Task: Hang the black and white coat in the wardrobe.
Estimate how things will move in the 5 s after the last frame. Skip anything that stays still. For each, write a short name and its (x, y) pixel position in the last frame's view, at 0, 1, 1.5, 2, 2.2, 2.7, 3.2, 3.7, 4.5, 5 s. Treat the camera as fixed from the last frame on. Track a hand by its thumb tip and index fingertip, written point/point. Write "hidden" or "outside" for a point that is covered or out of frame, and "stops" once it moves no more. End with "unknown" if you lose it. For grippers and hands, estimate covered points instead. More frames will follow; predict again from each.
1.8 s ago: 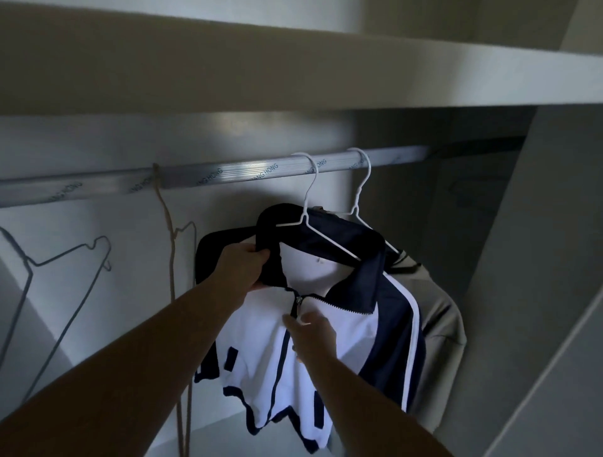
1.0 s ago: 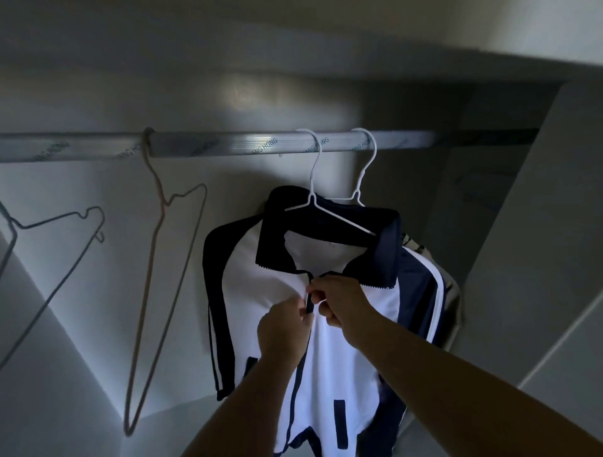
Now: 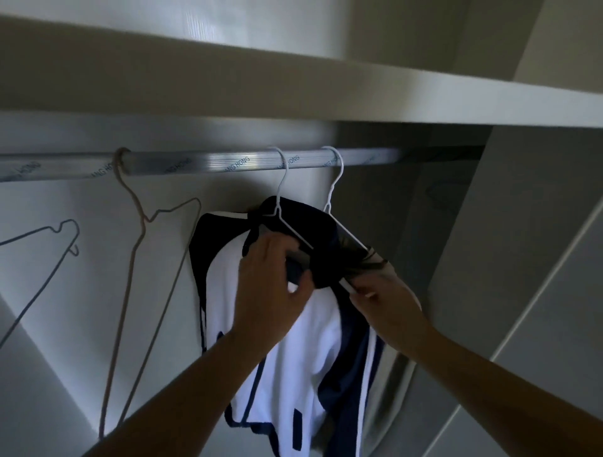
black and white zip coat: (297, 339) (301, 354) (301, 338) (294, 343) (295, 342) (304, 340) (293, 331) (286, 333) (298, 343) (307, 334)
left hand: (306, 272)/(297, 252) (291, 247)/(297, 254) (284, 240)/(292, 241) (321, 253)/(302, 229) (307, 256)/(300, 267) (307, 263)/(306, 267) (258, 238)/(251, 236) (251, 214)/(241, 223) (246, 206)/(256, 221) (240, 221)/(242, 227)
right hand: (356, 293)/(351, 286) (312, 349)/(303, 345) (321, 337)/(329, 335) (333, 326)/(335, 316) (342, 319)/(342, 314) (354, 343)/(356, 350) (328, 283)/(324, 267) (333, 291)/(323, 270) (284, 202)/(287, 207) (290, 202)/(296, 215)

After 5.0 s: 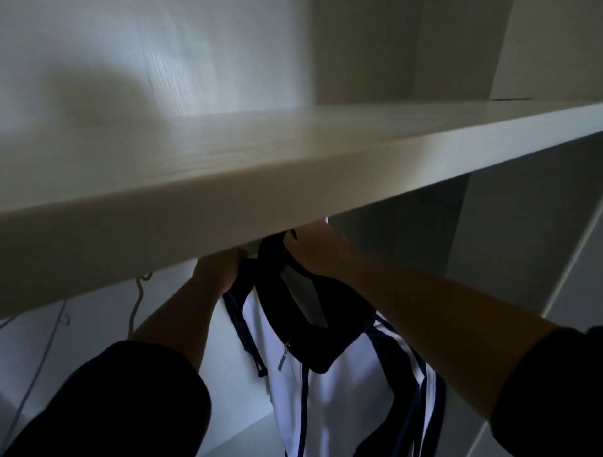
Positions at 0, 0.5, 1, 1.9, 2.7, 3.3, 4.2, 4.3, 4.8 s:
black and white zip coat: (334, 367) (323, 376) (334, 375) (315, 381) hidden hidden (298, 412) (302, 411) (297, 386)
left hand: (239, 255)/(241, 260) (223, 282)/(226, 278) (218, 304)/(221, 312) (265, 322)/(272, 330) unknown
right hand: (290, 230)/(300, 244) (297, 227)/(296, 230) (301, 225)/(299, 232) (343, 314)/(338, 317) unknown

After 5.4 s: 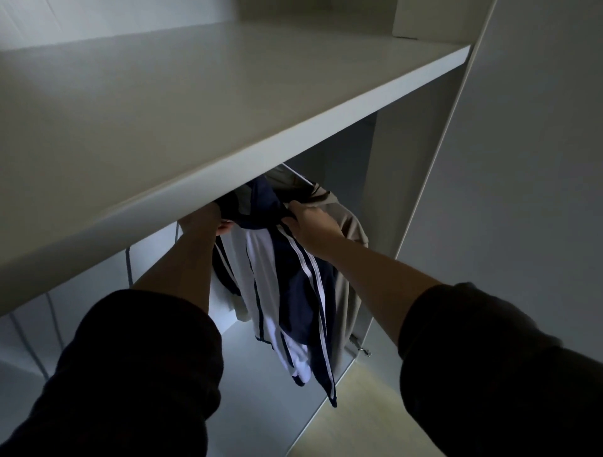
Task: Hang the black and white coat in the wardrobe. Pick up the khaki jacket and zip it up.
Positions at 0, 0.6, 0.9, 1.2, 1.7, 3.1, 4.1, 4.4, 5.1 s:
black and white zip coat: (281, 273) (283, 259) (292, 253) (292, 253) hidden hidden hidden hidden hidden
left hand: (218, 208)/(218, 207) (233, 234)/(242, 235) (335, 304)/(340, 295) outside unknown
right hand: (285, 217)/(293, 216) (333, 245)/(327, 223) (431, 335)/(421, 311) outside unknown

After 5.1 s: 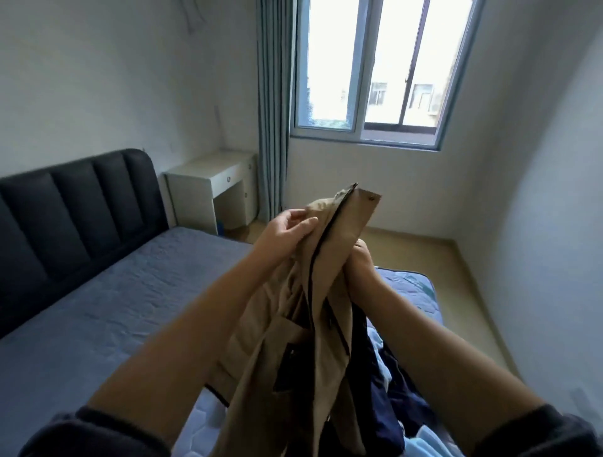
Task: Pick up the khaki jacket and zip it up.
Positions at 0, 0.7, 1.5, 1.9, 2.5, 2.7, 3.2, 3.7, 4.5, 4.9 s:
khaki jacket with black sleeves: (297, 339) (308, 330) (308, 356) (298, 370) (369, 401) (365, 397) (331, 383) (356, 390) (400, 451) (384, 434)
left hand: (313, 219)/(313, 216) (312, 191)/(315, 189) (304, 234)/(303, 232) (307, 269)/(310, 269) (327, 348)/(329, 345) (334, 302)/(339, 309) (331, 264)/(338, 267) (260, 291)/(266, 309) (417, 396)/(402, 373) (340, 354)/(342, 365)
right hand: (332, 243)/(322, 239) (345, 280)/(348, 273) (345, 259)/(341, 263) (338, 275)/(331, 266) (417, 277)/(407, 264) (467, 311)/(453, 297) (397, 294)/(400, 289) (466, 284)/(457, 271) (473, 300)/(461, 289) (486, 308)/(479, 300)

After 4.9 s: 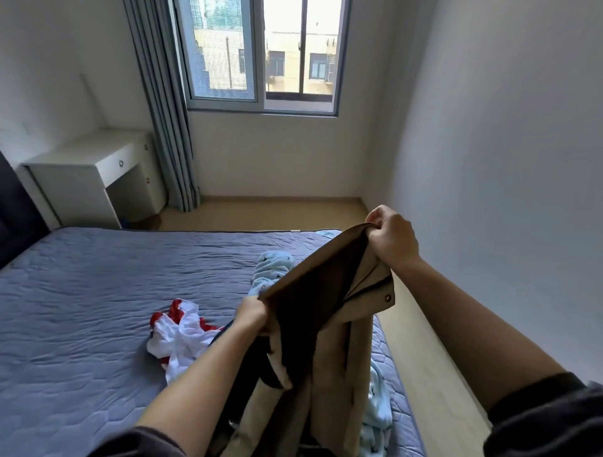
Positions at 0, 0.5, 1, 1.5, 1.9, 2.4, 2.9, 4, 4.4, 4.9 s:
khaki jacket with black sleeves: (316, 353) (292, 330) (293, 219) (288, 283) (286, 367) (281, 359) (282, 375) stops
left hand: (268, 298)/(272, 308) (229, 218)/(249, 221) outside (239, 159)/(264, 162) (256, 310)/(256, 305) (260, 455)/(268, 454) outside outside outside outside
right hand: (371, 228)/(366, 223) (386, 244)/(374, 249) (466, 7)/(428, 14) (345, 164)/(332, 167) (301, 305)/(306, 297) (299, 446)/(300, 444) (298, 453)/(289, 432) (314, 454)/(317, 446) (318, 438)/(319, 452) outside

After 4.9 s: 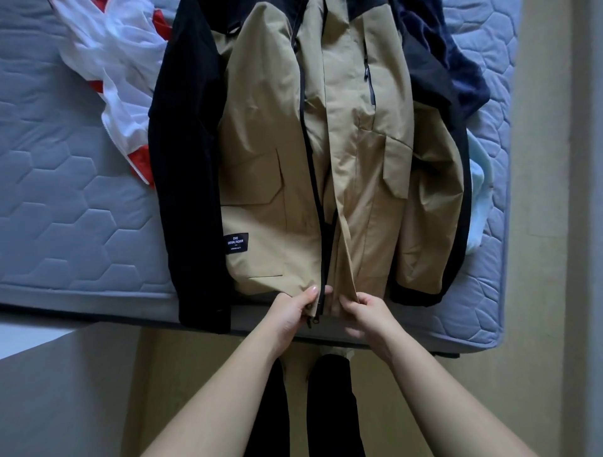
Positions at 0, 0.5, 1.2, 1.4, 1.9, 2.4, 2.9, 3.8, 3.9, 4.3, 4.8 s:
khaki jacket with black sleeves: (311, 155) (316, 164) (316, 168) (314, 169) (314, 172) (311, 173) stops
left hand: (317, 287)/(331, 290) (319, 286)/(333, 291) (309, 299)/(318, 315) (308, 299)/(315, 314) (303, 296)/(299, 305) (310, 287)/(310, 288) (320, 271)/(315, 282) (322, 264)/(312, 278) (322, 265)/(312, 278) (322, 266)/(311, 282) (320, 261)/(313, 270)
right hand: (338, 296)/(332, 301) (327, 308)/(327, 302) (326, 307)/(327, 302) (325, 306)/(326, 300) (322, 307)/(327, 302) (329, 301)/(329, 290) (336, 293)/(339, 278) (338, 289)/(345, 277) (339, 290)/(347, 279) stops

